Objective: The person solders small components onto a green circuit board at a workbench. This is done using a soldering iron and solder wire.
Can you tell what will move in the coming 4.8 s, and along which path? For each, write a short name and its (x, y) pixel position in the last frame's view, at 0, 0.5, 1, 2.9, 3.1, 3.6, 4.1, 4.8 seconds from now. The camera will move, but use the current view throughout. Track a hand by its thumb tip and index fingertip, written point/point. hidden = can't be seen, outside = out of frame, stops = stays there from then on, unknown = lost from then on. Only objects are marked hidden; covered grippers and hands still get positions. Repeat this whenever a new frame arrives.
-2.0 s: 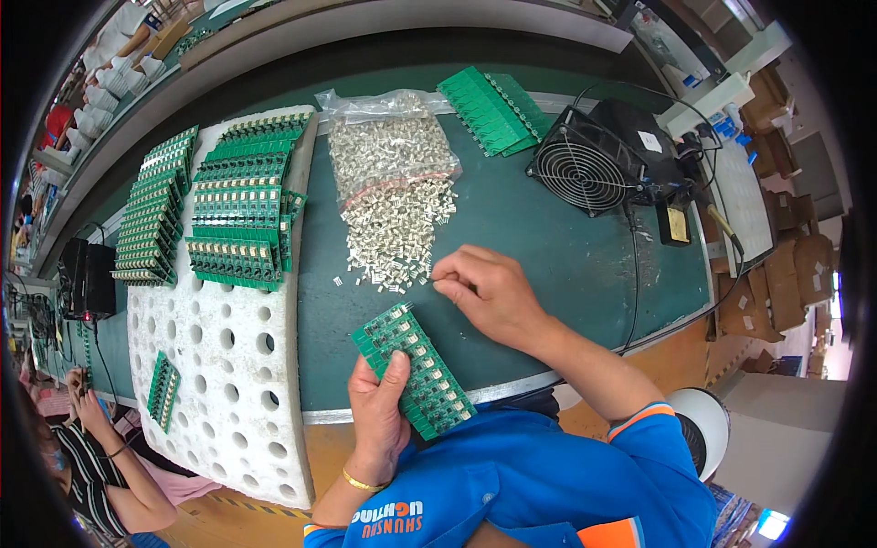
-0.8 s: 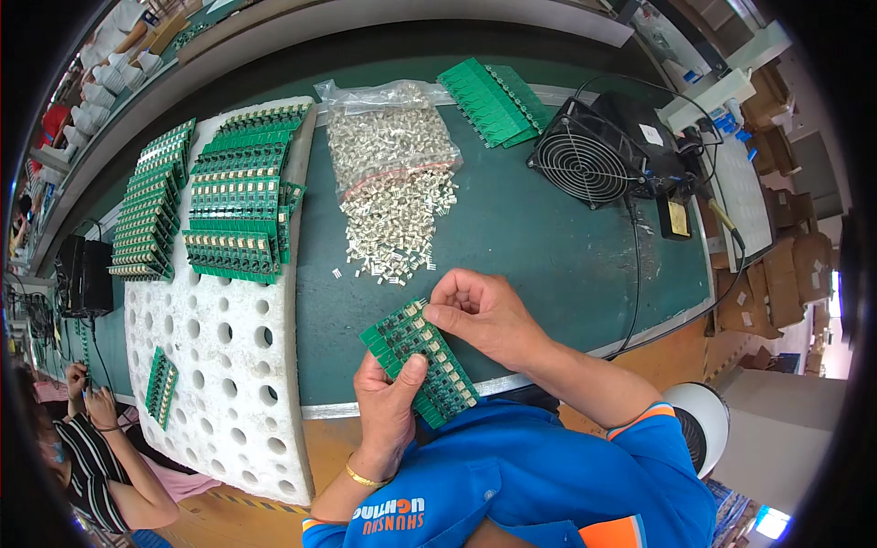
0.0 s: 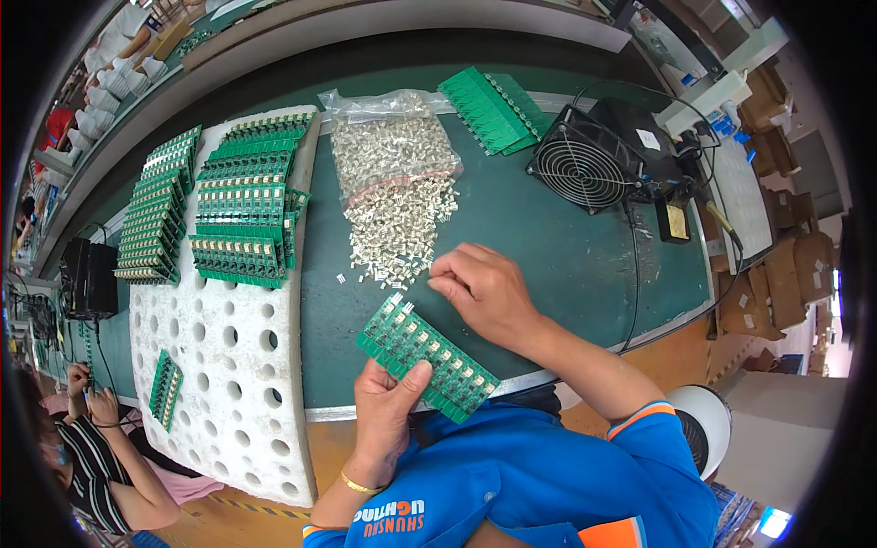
green circuit board panel: (426, 359) (417, 355) (405, 349) (433, 360) (434, 363) (433, 362) (429, 365) (424, 366)
left hand: (428, 365)/(417, 336) (419, 360)/(405, 332) (403, 348)/(394, 323) (440, 365)/(436, 337) (445, 368)/(443, 341) (444, 369)/(441, 342) (440, 374)/(435, 344) (436, 375)/(427, 345)
right hand: (435, 284)/(441, 276) (439, 269)/(443, 264) (435, 277)/(434, 267) (458, 323)/(458, 294) (462, 328)/(458, 295) (457, 329)/(453, 300) (449, 332)/(449, 311) (442, 336)/(450, 340)

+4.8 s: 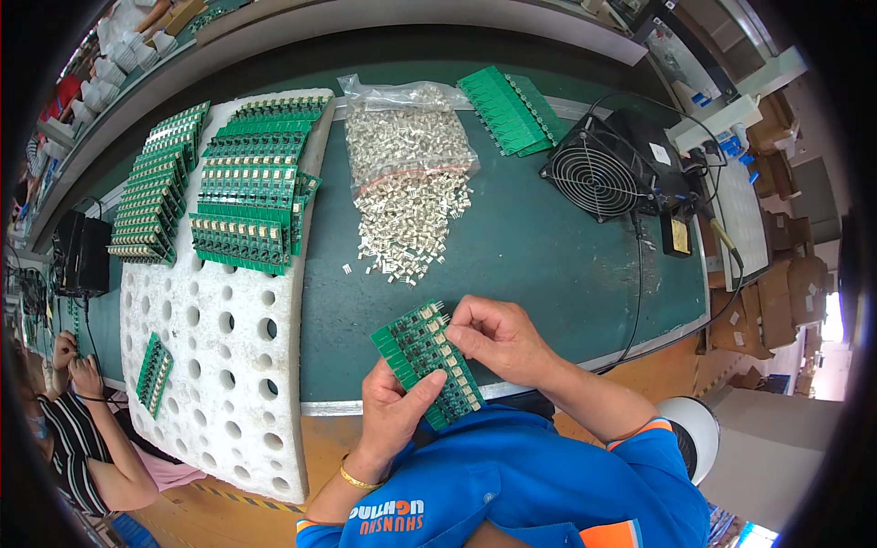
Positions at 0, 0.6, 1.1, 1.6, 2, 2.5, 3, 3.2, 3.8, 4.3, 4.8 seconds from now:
green circuit board panel: (428, 364) (418, 362) (416, 360) (417, 359) (415, 358) (420, 359) (441, 353) (436, 357) (410, 357) (423, 369) (420, 357)
left hand: (439, 373)/(431, 343) (423, 362)/(415, 335) (425, 356)/(417, 334) (423, 352)/(414, 334) (422, 351)/(414, 333) (429, 351)/(420, 332) (450, 347)/(445, 323) (447, 350)/(441, 321) (418, 348)/(415, 330) (422, 360)/(421, 340) (430, 349)/(422, 323)
right hand: (448, 334)/(454, 339) (444, 259)/(459, 257) (452, 264)/(463, 264) (444, 330)/(440, 335) (437, 324)/(436, 327) (440, 329)/(446, 328) (461, 322)/(465, 328) (455, 321)/(464, 329) (443, 322)/(445, 328) (439, 343)/(450, 350) (442, 275)/(442, 262)

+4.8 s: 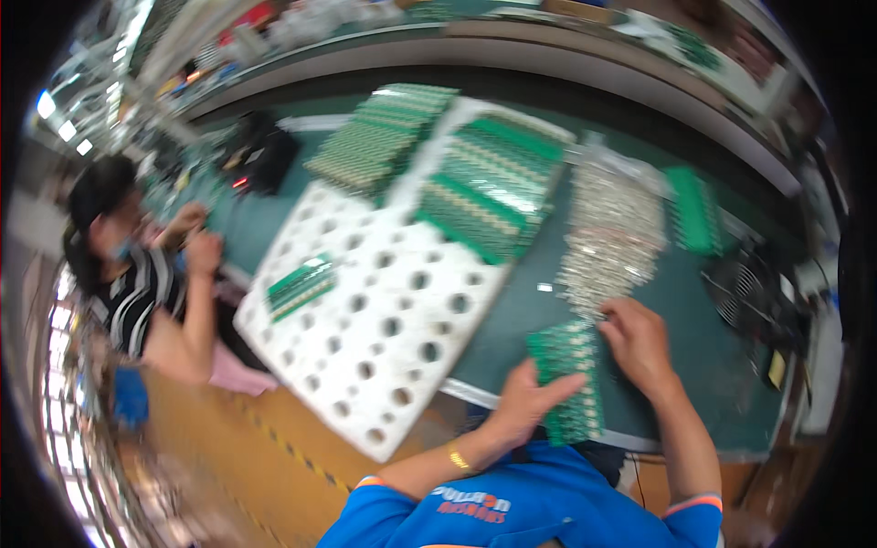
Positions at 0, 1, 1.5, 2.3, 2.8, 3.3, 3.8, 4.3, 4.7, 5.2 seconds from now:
green circuit board panel: (565, 382) (569, 377) (546, 368) (552, 371) (551, 372) (549, 373) (545, 373) (569, 375) (583, 378) (569, 380)
small white connector: hidden hidden (612, 322) (601, 364) (614, 346) stops
left hand: (578, 378)/(577, 356) (578, 367)/(576, 347) (550, 360)/(547, 343) (560, 368)/(559, 353) (558, 369)/(557, 353) (557, 371)/(554, 352) (554, 366)/(553, 350) (584, 372)/(582, 352) (593, 376)/(593, 355) (581, 383)/(580, 365)
right hand: (605, 324)/(610, 314) (613, 333)/(615, 324) (611, 333)/(615, 326) (597, 369)/(588, 359) (605, 358)/(607, 348) (631, 333)/(627, 325) (589, 366)/(590, 359) (614, 365)/(615, 362) (630, 368)/(630, 366) (611, 375)/(613, 356)

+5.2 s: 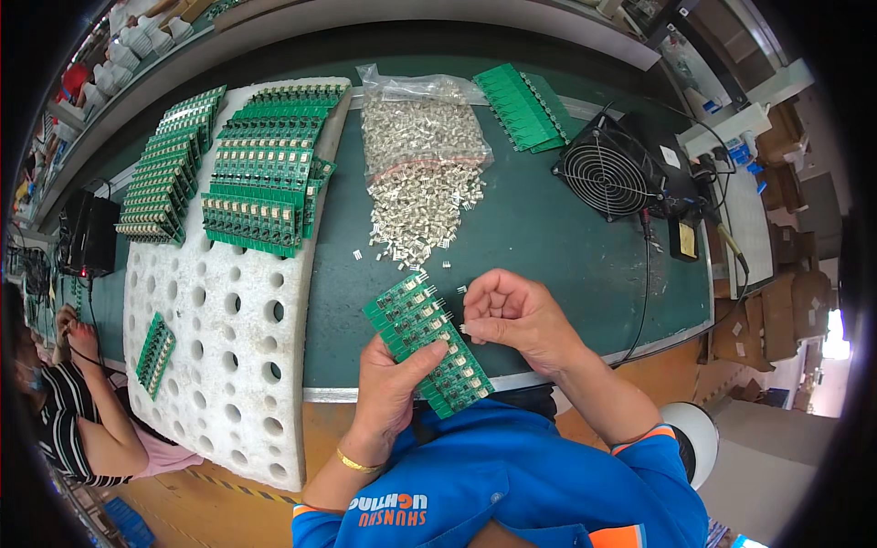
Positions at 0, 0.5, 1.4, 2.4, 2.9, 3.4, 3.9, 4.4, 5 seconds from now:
green circuit board panel: (428, 345) (426, 349) hidden (421, 358) (421, 364) (418, 347) (419, 345) (417, 337) (420, 332)
right hand: (470, 325)/(466, 302) (461, 334)/(456, 309) (451, 344)/(453, 322) (455, 350)/(463, 350) (457, 360)/(469, 358) (453, 336)/(466, 334) (472, 296)/(482, 291) (486, 292)/(492, 290) (461, 325)/(460, 322)

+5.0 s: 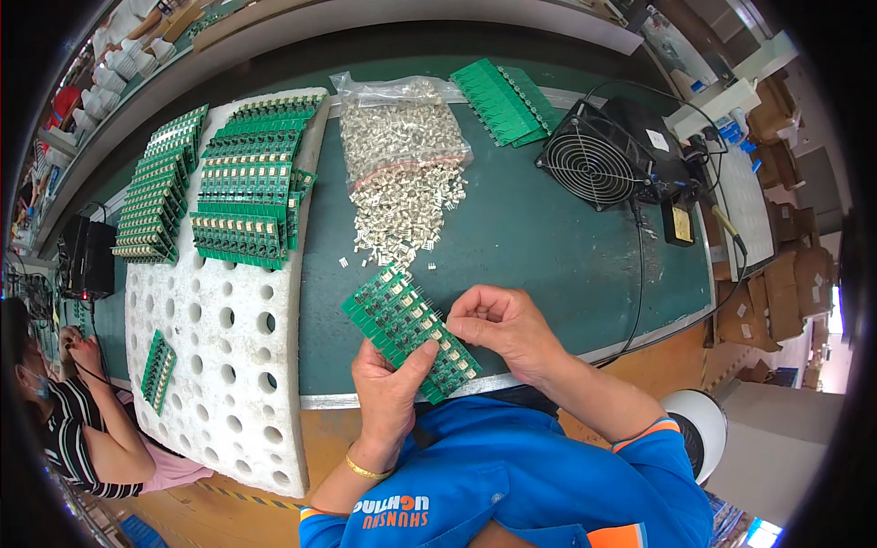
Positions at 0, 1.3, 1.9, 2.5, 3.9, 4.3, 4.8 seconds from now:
green circuit board panel: (410, 334) (401, 346) (392, 345) (397, 338) (411, 335) stops
left hand: (430, 342)/(414, 323) (434, 362)/(415, 343) (417, 348)/(397, 329) (420, 342)/(402, 322) (434, 339)/(419, 322) stops
right hand: (450, 326)/(449, 322) (444, 344)/(450, 346) (446, 274)/(446, 264) (455, 314)/(457, 308) (461, 330)/(459, 329) (458, 332)/(462, 332) (454, 337)/(465, 339)

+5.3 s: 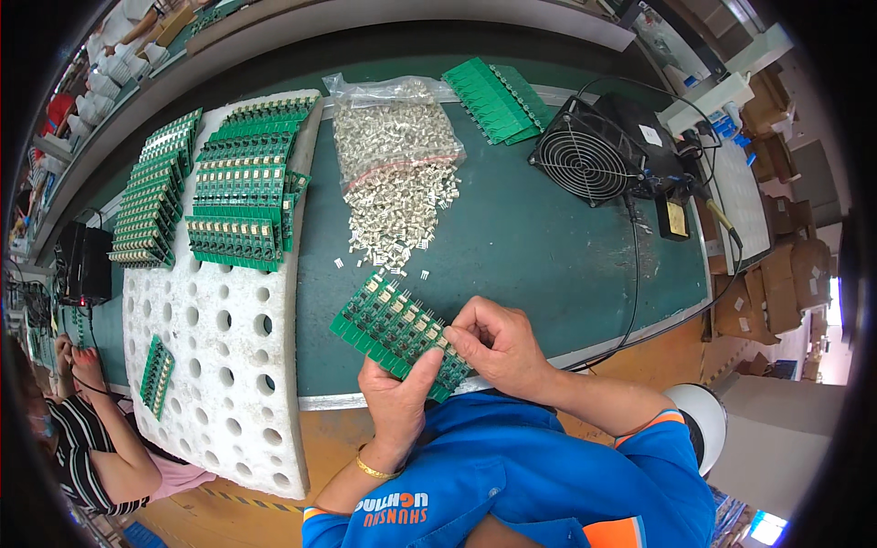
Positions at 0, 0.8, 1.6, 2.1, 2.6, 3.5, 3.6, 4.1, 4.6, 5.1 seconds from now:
green circuit board panel: (401, 337) (388, 326) (407, 313) (404, 318) (395, 324) (382, 333) (382, 333) (380, 332) (380, 332) (376, 340)
left hand: (434, 348)/(415, 330) (419, 341)/(395, 315) (436, 327)/(418, 299) (433, 331)/(416, 304) (428, 336)/(412, 311) (413, 344)/(388, 323) (414, 345)/(389, 324) (416, 343)/(392, 324) (420, 345)/(398, 327) (426, 354)/(409, 339)
right hand: (447, 332)/(460, 337) (435, 277)/(441, 273) (458, 275)/(455, 278) (457, 278)/(450, 278) (451, 276)/(454, 271) (444, 334)/(445, 337) (440, 336)/(442, 340) (434, 334)/(440, 336) (437, 339)/(443, 338) (434, 346)/(443, 345)

